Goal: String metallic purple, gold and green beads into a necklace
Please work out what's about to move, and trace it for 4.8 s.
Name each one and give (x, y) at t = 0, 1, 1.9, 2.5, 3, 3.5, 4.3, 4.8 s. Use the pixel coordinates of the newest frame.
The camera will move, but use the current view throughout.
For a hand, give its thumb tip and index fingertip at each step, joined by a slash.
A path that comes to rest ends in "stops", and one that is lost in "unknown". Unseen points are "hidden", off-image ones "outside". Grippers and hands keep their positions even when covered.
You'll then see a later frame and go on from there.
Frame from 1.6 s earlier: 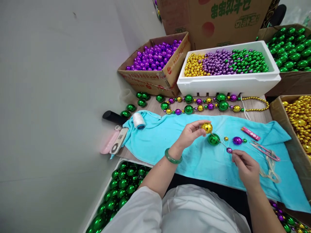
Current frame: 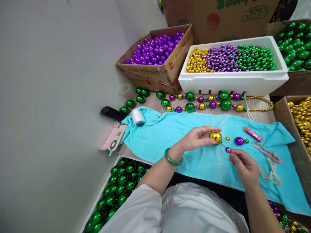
long beading needle: (224, 146) (230, 125) (234, 119) (216, 119) (204, 126) (205, 128) (210, 120) (207, 116)
large gold bead: (215, 137) (234, 142) (235, 133) (221, 127) (216, 134) (218, 137) (221, 132) (218, 128)
small lilac bead: (228, 150) (238, 148) (238, 141) (227, 134) (224, 140) (225, 143) (225, 138) (222, 134)
small green bead: hidden hidden (231, 96) (202, 117) (189, 115) (189, 116) (214, 125) (210, 120)
left hand: (217, 144)/(222, 131) (243, 71)/(246, 67) (231, 95)/(235, 93) (202, 117)/(202, 114) (188, 115)/(190, 111) (188, 117)/(191, 113) (179, 87)/(180, 85) (166, 58)/(166, 45)
right hand: (230, 154)/(228, 152) (242, 143)/(240, 143) (245, 140)/(243, 141) (231, 136)/(230, 137) (223, 142)/(223, 143) (223, 145)/(224, 146) (222, 141)/(222, 142) unknown

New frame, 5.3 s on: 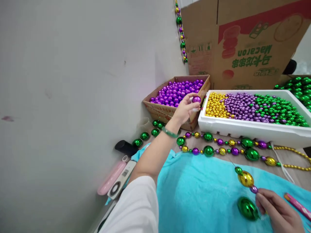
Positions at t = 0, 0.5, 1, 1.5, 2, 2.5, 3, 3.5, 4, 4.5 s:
long beading needle: (235, 166) (233, 182) (235, 185) (247, 202) (222, 194) (233, 201) (227, 184) (242, 180) (247, 179) (252, 184)
large gold bead: (246, 179) (249, 196) (250, 197) (247, 195) (231, 202) (231, 214) stops
small lilac bead: (254, 189) (261, 212) (262, 213) (258, 210) (236, 212) (231, 228) (230, 226) stops
small green bead: (239, 171) (240, 185) (240, 186) (239, 184) (229, 197) (231, 201) (233, 205) (235, 209) stops
large purple bead: (196, 100) (214, 152) (214, 154) (229, 171) (221, 182) (231, 202) (243, 218) stops
left hand: (200, 104)/(198, 95) (215, 163)/(216, 156) (223, 178)/(217, 163) (244, 205)/(228, 171) (224, 188)/(224, 190) (238, 196)/(236, 194) (220, 169)/(220, 168) (217, 110)/(217, 110) (216, 110)/(217, 108) (212, 108)/(215, 105)
right hand: (257, 198)/(256, 198) outside outside outside outside/(249, 226) (238, 215)/(232, 200) (235, 200)/(234, 199) (256, 205)/(250, 200) (261, 201)/(255, 198) (264, 206)/(259, 202)

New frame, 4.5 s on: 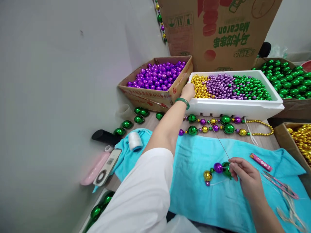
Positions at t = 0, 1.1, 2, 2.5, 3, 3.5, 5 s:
long beading needle: (224, 150) (203, 164) (205, 153) (205, 151) (200, 160) (201, 160) (209, 165)
small gold bead: hidden (186, 146) (212, 167) (214, 165) (212, 177) (214, 179) (216, 175)
large green oval bead: (159, 116) (159, 116) (160, 118) (163, 116) (181, 138) (180, 139) (193, 153)
left hand: (193, 90)/(196, 87) (183, 145)/(183, 145) (159, 120)/(157, 117) (162, 115)/(162, 114) (171, 137)/(184, 143) (169, 138)/(185, 144) (191, 164)/(189, 144)
right hand: (231, 163)/(229, 162) (220, 184)/(218, 182) (211, 172)/(214, 171) (214, 171)/(215, 169) (214, 182)/(214, 181) (217, 184)/(216, 183) (219, 180)/(218, 179)

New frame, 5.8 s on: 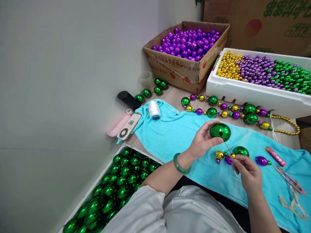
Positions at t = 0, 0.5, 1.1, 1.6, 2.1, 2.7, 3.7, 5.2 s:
long beading needle: (228, 148) (230, 149) (229, 148) (230, 148) (228, 149) (232, 150) (227, 144) (256, 89)
left hand: (223, 141)/(219, 123) (225, 147)/(221, 123) (222, 140)/(220, 123) (226, 146)/(221, 123) (224, 142)/(220, 123) (227, 147)/(225, 124) (220, 134)/(217, 122) (234, 137)/(238, 125)
right hand: (234, 160)/(233, 159) (233, 159)/(233, 158) (233, 160)/(232, 159) (235, 160)/(235, 158) (233, 160)/(232, 159) (236, 160)/(236, 159) (236, 159)/(236, 158) (249, 98)/(249, 101)

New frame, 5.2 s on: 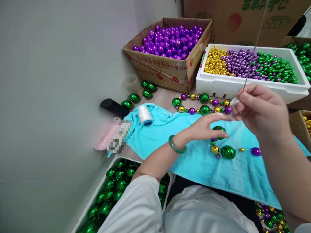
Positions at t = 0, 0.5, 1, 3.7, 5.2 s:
long beading needle: (245, 85) (297, 133) outside hidden (231, 122)
large green oval bead: (219, 133) (197, 126) (200, 125) (205, 125) (205, 125)
left hand: (229, 134)/(231, 122) (200, 122)/(200, 123) (198, 122)/(198, 122) (229, 66)/(231, 66) (221, 97)/(220, 94)

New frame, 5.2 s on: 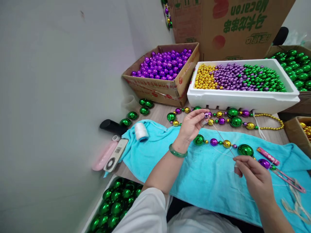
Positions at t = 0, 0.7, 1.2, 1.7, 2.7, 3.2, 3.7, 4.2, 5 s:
long beading needle: (222, 137) (234, 132) (241, 139) (224, 133) (227, 145) (214, 167) (210, 166) (211, 170) (215, 171)
small lilac bead: (207, 116) (240, 153) (248, 151) (228, 145) (237, 153) (230, 186) (227, 188) (228, 188) (228, 185)
large gold bead: hidden hidden hidden hidden hidden (187, 151) (184, 156) (184, 158) (195, 165)
left hand: (206, 114)/(205, 112) (218, 135)/(219, 130) (202, 92)/(204, 91) outside unknown
right hand: (237, 161)/(233, 161) (240, 159)/(239, 157) (245, 154)/(244, 153) (229, 146)/(227, 145) (239, 158)/(232, 162) (234, 195)/(232, 191) (232, 197)/(230, 193) (234, 198)/(231, 195) (233, 194)/(231, 192)

